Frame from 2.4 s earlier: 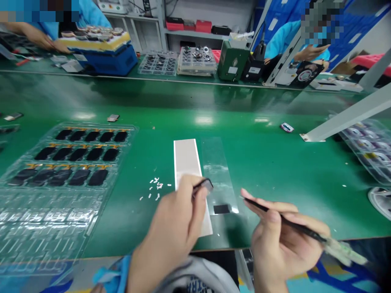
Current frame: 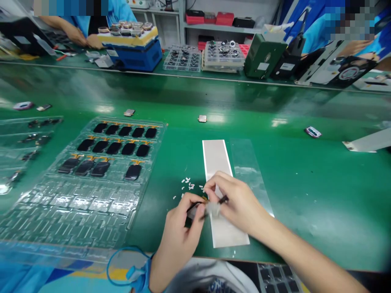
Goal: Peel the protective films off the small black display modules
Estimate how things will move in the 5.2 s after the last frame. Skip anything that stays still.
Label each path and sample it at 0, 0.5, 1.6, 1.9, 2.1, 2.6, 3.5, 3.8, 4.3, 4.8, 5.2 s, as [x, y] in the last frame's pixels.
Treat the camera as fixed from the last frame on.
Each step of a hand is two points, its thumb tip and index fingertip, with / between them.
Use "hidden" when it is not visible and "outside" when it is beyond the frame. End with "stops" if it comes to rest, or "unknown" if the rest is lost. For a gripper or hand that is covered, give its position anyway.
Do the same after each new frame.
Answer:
black tweezers with taped handle: [215, 205] [208, 173] [237, 193] [230, 180] [262, 200] [255, 211] [282, 224] [281, 223] [277, 220] [330, 224] [315, 226]
small black display module: [195, 209] [202, 216] [207, 206] [210, 205] [213, 208] [224, 246] [231, 209] [231, 208] [231, 209] [253, 217] [275, 227]
left hand: [203, 207]/[206, 210] [209, 211]/[208, 214] [205, 203]/[202, 205] [205, 201]/[203, 203] [207, 208]/[209, 211] [216, 244]/[225, 232] [218, 203]/[220, 206] [217, 203]/[220, 205] [219, 201]/[217, 207] [239, 214]/[241, 217] [264, 226]/[264, 227]
right hand: [212, 192]/[206, 197] [200, 179]/[195, 183] [209, 201]/[210, 209] [225, 190]/[218, 201] [248, 201]/[238, 209] [232, 210]/[230, 212] [253, 212]/[263, 218] [253, 212]/[264, 217] [253, 211]/[262, 217] [289, 214]/[299, 215] [286, 221]/[285, 222]

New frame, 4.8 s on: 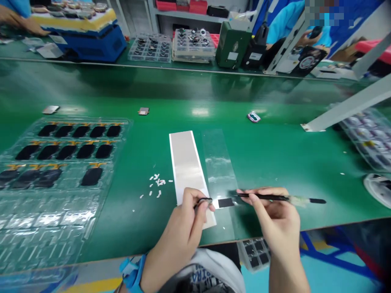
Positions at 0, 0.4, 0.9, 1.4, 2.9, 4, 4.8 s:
black tweezers with taped handle: [280, 198] [271, 202] [278, 200] [296, 229] [279, 233] [280, 232] [323, 197]
small black display module: [203, 203] [224, 209] [221, 210] [214, 205] [214, 200] [214, 200] [200, 115]
left hand: [204, 202]/[206, 205] [229, 210]/[231, 210] [228, 210]/[230, 211] [223, 205]/[232, 191] [216, 204]/[223, 176] [215, 202]/[223, 174] [198, 113]/[199, 116]
right hand: [249, 194]/[257, 194] [249, 202]/[249, 202] [259, 200]/[264, 199] [255, 214]/[274, 221] [239, 213]/[256, 219] [240, 213]/[255, 221] [275, 182]/[295, 186]

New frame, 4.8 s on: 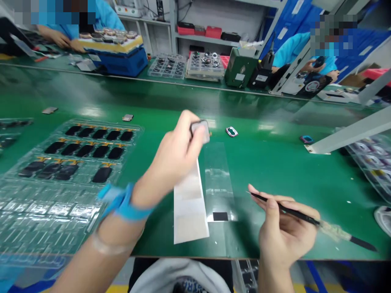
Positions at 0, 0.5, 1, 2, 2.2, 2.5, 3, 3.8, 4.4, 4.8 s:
black tweezers with taped handle: [309, 219] [284, 207] [248, 216] [169, 235] [183, 204] [167, 182] [190, 185] [197, 201] [234, 213] [227, 211]
small black display module: [200, 131] [182, 124] stops
small black display module: [102, 174] [98, 173] [95, 171] [152, 208] [160, 216] [166, 223] [152, 209] [159, 207] [186, 248] [184, 232]
left hand: [199, 129]/[200, 131] [163, 128]/[157, 125] [105, 170]/[102, 172] [163, 204]/[167, 207] [170, 212]/[172, 218] [176, 223]/[177, 225] [161, 204]/[161, 206] [166, 205]/[166, 207] [187, 251]/[194, 247] [184, 247]/[193, 251]
right hand: [266, 200]/[283, 206] [255, 196]/[272, 201] unknown

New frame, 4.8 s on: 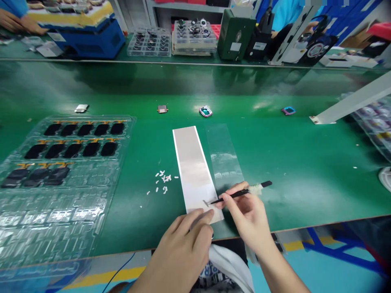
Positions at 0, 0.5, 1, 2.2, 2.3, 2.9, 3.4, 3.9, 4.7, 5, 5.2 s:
black tweezers with taped handle: [241, 193] [258, 203] [252, 201] [291, 199] [292, 189] [279, 189] [289, 188] [305, 211] [298, 221] [297, 220] [298, 224]
small black display module: [201, 220] [197, 203] [199, 200] [199, 205] [212, 204] [232, 205] [228, 204] [222, 198] [222, 194] stops
left hand: [202, 234]/[211, 236] [193, 195]/[194, 197] [194, 190]/[197, 196] [207, 197]/[199, 198] [215, 201]/[213, 201] [238, 207]/[242, 207] [234, 204]/[235, 206] [229, 201]/[236, 185] [224, 198]/[232, 173] stops
right hand: [222, 193]/[224, 198] [239, 196]/[246, 200] [231, 196]/[240, 199] [261, 190]/[271, 190] [262, 186]/[272, 185] [256, 188]/[257, 190] [265, 184]/[271, 187] [267, 201]/[286, 206] [254, 202]/[273, 209] stops

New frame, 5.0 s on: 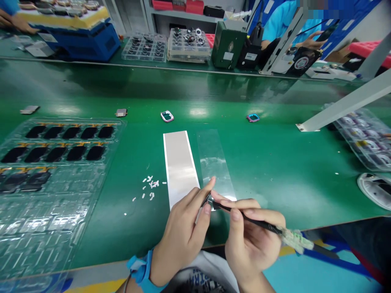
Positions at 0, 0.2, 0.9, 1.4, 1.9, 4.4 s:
black tweezers with taped handle: [272, 228] [273, 231] [272, 235] [269, 235] [270, 227] hidden
small black display module: [207, 201] [207, 200] [207, 199] [206, 201] [206, 201] [139, 109]
left hand: [208, 204]/[217, 179] [208, 203]/[217, 179] [206, 203]/[217, 179] [208, 204]/[218, 180] [208, 203]/[216, 177] [97, 195]/[110, 191]

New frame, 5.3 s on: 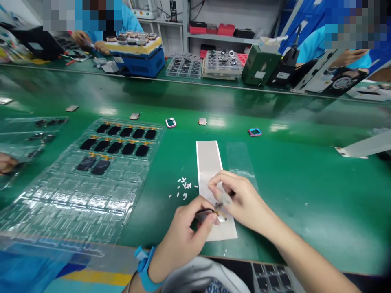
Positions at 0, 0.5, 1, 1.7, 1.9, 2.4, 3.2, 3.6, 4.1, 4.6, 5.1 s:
black tweezers with taped handle: [224, 195] [196, 175] [235, 181] [233, 188] [236, 191] [235, 191] [261, 217] [252, 220] [256, 216] [253, 214] [271, 224]
small black display module: [206, 216] [203, 218] [201, 206] [200, 205] [201, 205] [200, 204] [203, 219] [203, 219] [203, 220] [210, 235] [213, 213]
left hand: [214, 213]/[215, 219] [210, 212]/[209, 216] [202, 200]/[201, 203] [203, 200]/[202, 203] [203, 200]/[202, 203] [206, 201]/[202, 201] [204, 219]/[206, 219] [205, 221]/[207, 220] [206, 220]/[208, 221] [209, 240]/[217, 238] [210, 203]/[211, 205]
right hand: [214, 190]/[210, 194] [191, 179]/[197, 180] [208, 199]/[210, 202] [204, 200]/[209, 204] [207, 199]/[210, 206] [207, 199]/[210, 206] [237, 216]/[236, 217] [230, 218]/[228, 218] [229, 214]/[230, 216] [231, 212]/[234, 214] [248, 213]/[255, 218]

